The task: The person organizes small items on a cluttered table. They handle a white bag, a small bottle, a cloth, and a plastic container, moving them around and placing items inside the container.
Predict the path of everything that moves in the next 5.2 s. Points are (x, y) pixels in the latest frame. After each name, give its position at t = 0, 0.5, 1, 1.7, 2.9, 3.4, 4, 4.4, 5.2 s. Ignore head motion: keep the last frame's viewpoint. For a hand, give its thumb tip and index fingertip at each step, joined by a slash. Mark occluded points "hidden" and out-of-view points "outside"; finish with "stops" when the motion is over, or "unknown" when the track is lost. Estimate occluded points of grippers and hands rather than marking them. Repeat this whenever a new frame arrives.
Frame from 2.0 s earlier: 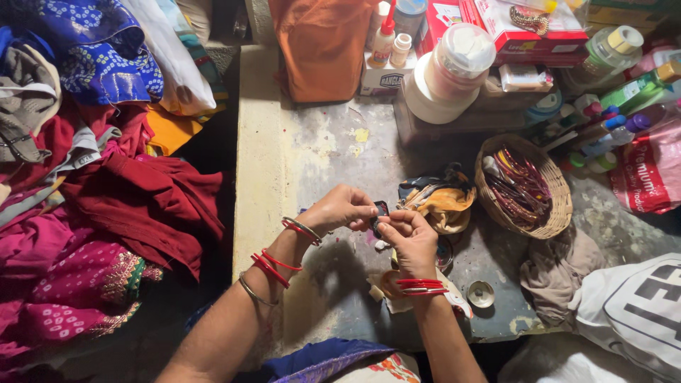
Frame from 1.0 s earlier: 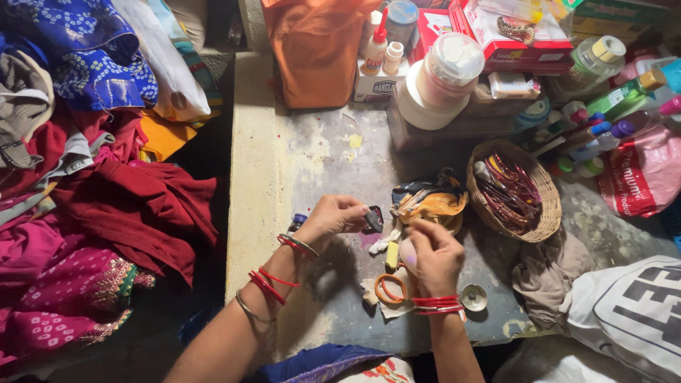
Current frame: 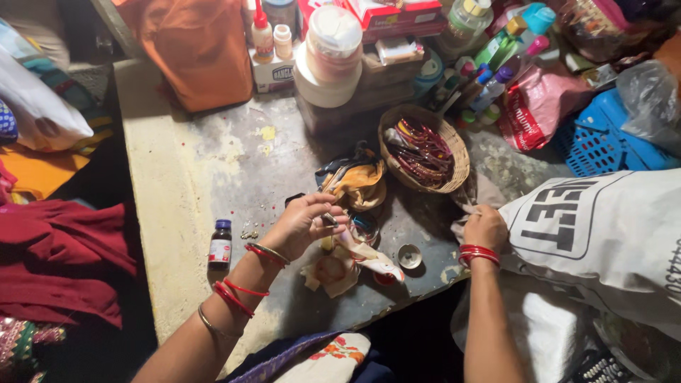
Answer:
small dark flat metal tool: (328, 220) (345, 213) (390, 222) hidden hidden hidden hidden hidden hidden
beige cloth: (477, 204) (467, 218) (489, 228) (490, 235) (538, 189) (510, 230) (457, 254) (427, 228) (514, 196)
white printed bag: (601, 232) (601, 232) (601, 232) (635, 246) (629, 229) (619, 228) (632, 240) (635, 235) (622, 237)
left hand: (328, 205)/(334, 200) (348, 216)/(355, 201) (392, 226)/(398, 206) (450, 227)/(451, 219) (443, 137)/(456, 134) (435, 167)/(447, 165) (465, 242)/(461, 236) (474, 227)/(458, 221) (486, 167)/(482, 168)
right hand: (477, 212)/(475, 208) (509, 213)/(498, 209) (530, 215)/(516, 212) (507, 253)/(532, 273) (496, 222)/(519, 269) (482, 223)/(485, 241) (472, 242)/(481, 242) (524, 210)/(528, 192) (520, 197)/(514, 183)

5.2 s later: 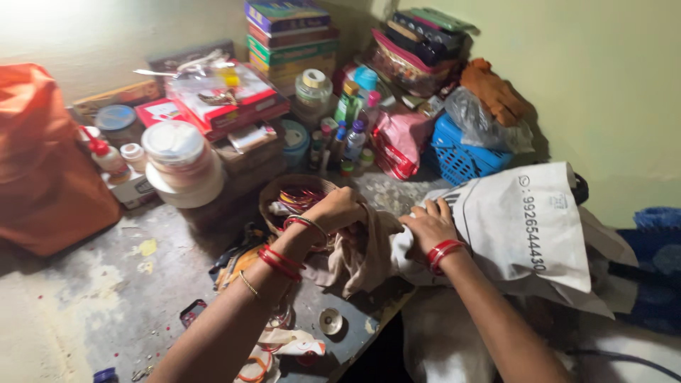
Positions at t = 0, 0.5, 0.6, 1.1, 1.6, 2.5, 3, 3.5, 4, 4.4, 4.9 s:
beige cloth: (360, 253) (303, 203) (279, 216) (208, 266) (218, 276) (214, 292) (218, 270) (219, 276) (222, 287) (229, 277) (227, 281)
white printed bag: (502, 229) (477, 208) stops
left hand: (365, 214)/(365, 214) (298, 153)/(313, 145) (260, 161)/(274, 146) (194, 244)/(202, 240) (211, 245)/(221, 242) (206, 260)/(219, 252) (203, 252)/(214, 250) (200, 251)/(216, 256) (211, 259)/(226, 259) (205, 262)/(222, 262) (210, 259)/(228, 259)
right hand: (412, 225)/(402, 214) (305, 180)/(316, 134) (300, 160)/(301, 133) (201, 251)/(182, 226) (225, 237)/(203, 219) (189, 273)/(175, 258) (221, 248)/(197, 242) (222, 244)/(215, 228) (215, 278)/(196, 254) (238, 236)/(225, 226) (227, 262)/(215, 236)

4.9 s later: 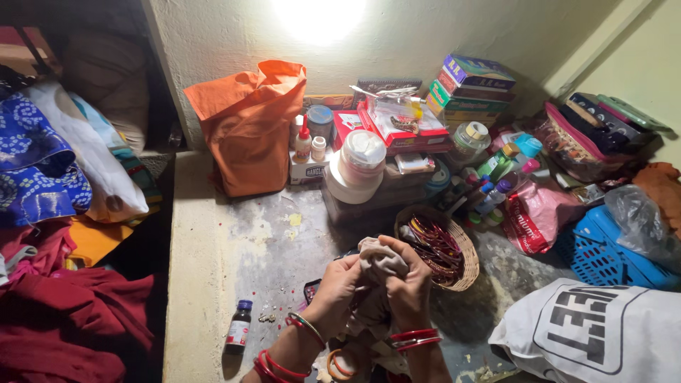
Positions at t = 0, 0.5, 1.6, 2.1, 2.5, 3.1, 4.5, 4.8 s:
beige cloth: (375, 282) (379, 282) (400, 284) (386, 276) (382, 281) (388, 278) (390, 284) (404, 279)
right hand: (382, 267)/(381, 241) (369, 265)/(376, 243) (411, 243)/(409, 236) (398, 264)/(390, 238) (386, 264)/(389, 242) (388, 265)/(389, 245) (402, 278)/(390, 247) (411, 258)/(408, 239)

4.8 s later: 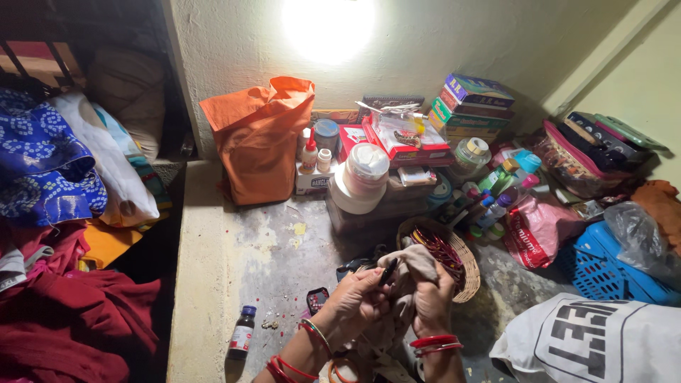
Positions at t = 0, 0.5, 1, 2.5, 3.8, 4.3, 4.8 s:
small dark flat metal tool: (388, 272) hidden hidden hidden (389, 256) stops
beige cloth: (404, 289) (396, 295) (381, 300) (387, 308) (418, 283) (414, 272) (407, 272)
left hand: (379, 272)/(384, 275) (387, 277)/(393, 278) (381, 276)/(385, 259) (380, 263)/(381, 273) (378, 241)/(381, 251) (380, 231)/(381, 242) (392, 230)/(392, 240)
right hand: (412, 269)/(408, 250) (399, 271)/(394, 262) (397, 270)/(387, 264) (395, 295)/(388, 279) (404, 262)/(407, 258) (418, 235)/(402, 244) (396, 251)/(398, 242)

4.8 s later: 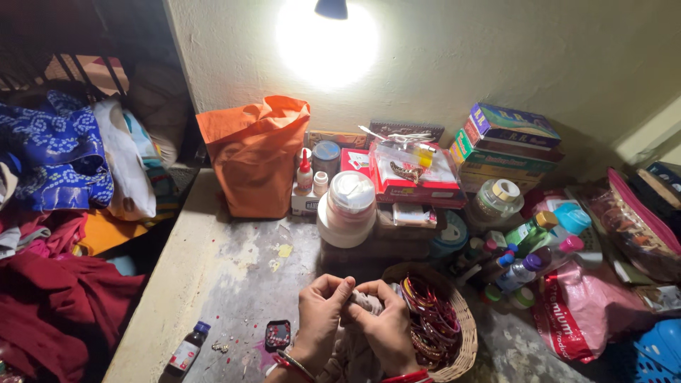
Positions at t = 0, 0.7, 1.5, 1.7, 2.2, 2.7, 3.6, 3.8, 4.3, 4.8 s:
small dark flat metal tool: (344, 311) (345, 312) hidden hidden hidden hidden (350, 338) (347, 338) (343, 339) (335, 353)
beige cloth: (356, 335) (370, 335) (364, 361) (364, 363) (365, 366) (361, 361) (388, 373) outside outside outside
left hand: (350, 280)/(349, 292) (342, 289)/(342, 297) (366, 325)/(367, 330) (365, 319)/(364, 326) (366, 317)/(365, 324) (377, 332)/(371, 339) (343, 313)/(346, 323) (341, 310)/(348, 320) (342, 312)/(349, 314) (339, 325)/(343, 324)
right hand: (347, 306)/(354, 296) (406, 287)/(398, 286) (378, 336)/(382, 324) (371, 345)/(377, 330) (376, 351)/(377, 335) (377, 352)/(380, 348) (419, 358)/(419, 349) (497, 360)/(496, 355) (514, 355)/(516, 348) (516, 212)/(526, 199)

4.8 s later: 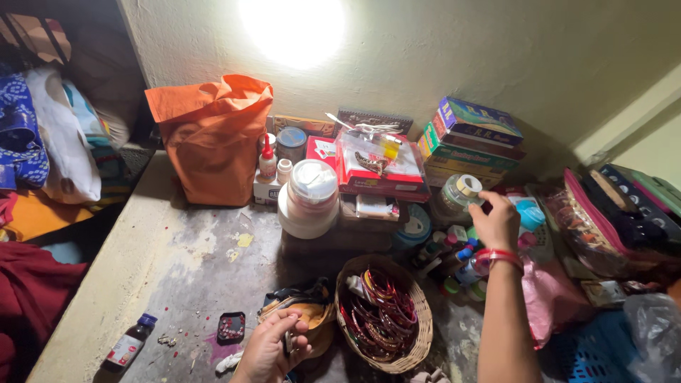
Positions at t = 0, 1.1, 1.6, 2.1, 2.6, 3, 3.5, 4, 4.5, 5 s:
small dark flat metal tool: (287, 343) (280, 343) (258, 325) hidden hidden hidden hidden hidden hidden hidden
roll of cream tape: (468, 186) (369, 302) stops
clear round plastic container: (456, 199) (456, 199) (456, 199) (431, 231) (208, 271) (212, 271) stops
left hand: (292, 315)/(297, 313) (283, 319)/(286, 317) (262, 304)/(264, 300) (208, 295)/(207, 293) (203, 271)/(201, 262) (210, 280)/(194, 253) (210, 282)/(192, 254) (219, 288)/(195, 254) (217, 296)/(217, 241) (223, 292)/(217, 244)
right hand: (472, 205)/(481, 192) (434, 224)/(446, 207) (447, 201)/(475, 172) (424, 248)/(450, 203) (208, 293)/(216, 238) (216, 288)/(239, 248) (235, 278)/(244, 282) (247, 278)/(250, 277) (235, 288)/(244, 277) (240, 286)/(243, 282)

